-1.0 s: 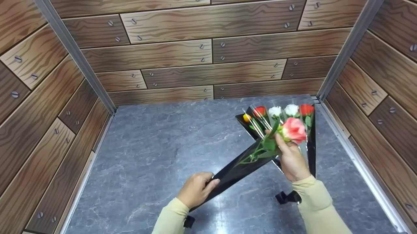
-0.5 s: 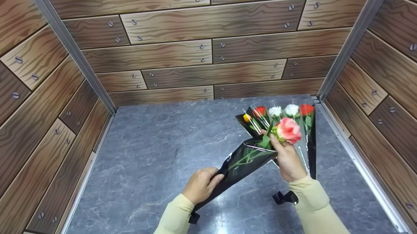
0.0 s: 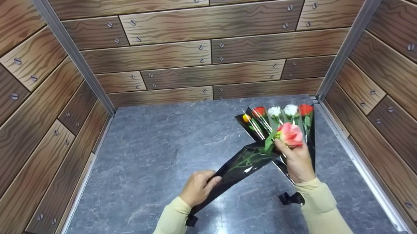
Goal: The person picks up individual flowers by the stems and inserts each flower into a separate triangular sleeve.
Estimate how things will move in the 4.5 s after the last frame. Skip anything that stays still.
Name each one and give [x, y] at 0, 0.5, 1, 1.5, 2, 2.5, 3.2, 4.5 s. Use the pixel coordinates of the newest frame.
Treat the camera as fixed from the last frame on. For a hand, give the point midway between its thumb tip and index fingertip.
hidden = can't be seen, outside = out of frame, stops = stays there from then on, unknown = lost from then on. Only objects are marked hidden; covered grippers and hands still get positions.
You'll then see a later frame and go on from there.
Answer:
pink rose with green stem: [280, 138] [278, 139] [269, 140] [257, 147] [252, 147] [252, 124] [238, 117] [239, 127]
black triangular flower sleeve: [233, 172] [233, 172] [232, 170] [232, 167] [232, 163] [237, 157] [241, 152] [258, 155]
left hand: [221, 182] [223, 183] [223, 182] [225, 177] [225, 173] [237, 168] [252, 179] [276, 184]
right hand: [282, 136] [280, 136] [290, 133] [274, 140] [274, 140] [251, 146] [247, 151] [266, 152]

